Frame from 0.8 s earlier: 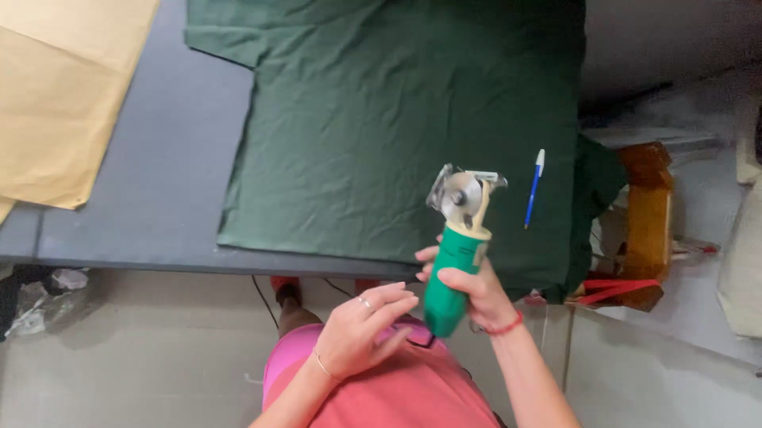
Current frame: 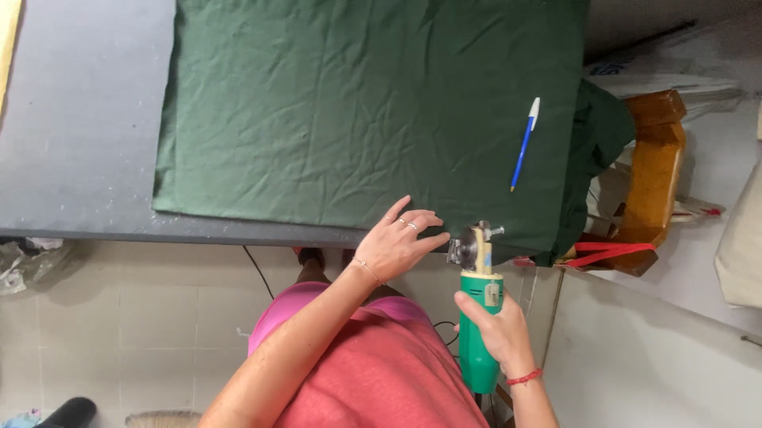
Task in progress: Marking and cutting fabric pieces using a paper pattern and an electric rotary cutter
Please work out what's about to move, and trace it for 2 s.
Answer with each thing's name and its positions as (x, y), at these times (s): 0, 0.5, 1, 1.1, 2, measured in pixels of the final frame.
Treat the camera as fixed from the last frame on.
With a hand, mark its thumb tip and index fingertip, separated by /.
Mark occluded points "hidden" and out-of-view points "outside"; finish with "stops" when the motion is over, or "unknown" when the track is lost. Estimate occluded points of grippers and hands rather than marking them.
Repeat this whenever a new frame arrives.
green electric rotary cutter: (480, 307) (479, 266) (487, 191) (490, 174) (557, 108)
left hand: (429, 239)/(446, 239) (428, 238)/(439, 234) (427, 237)/(436, 231) (426, 236)/(436, 230) (422, 228)/(409, 232)
right hand: (457, 295)/(466, 303) (450, 248)/(461, 263) (456, 172)/(467, 192) (461, 156)/(470, 177) (556, 132)/(539, 105)

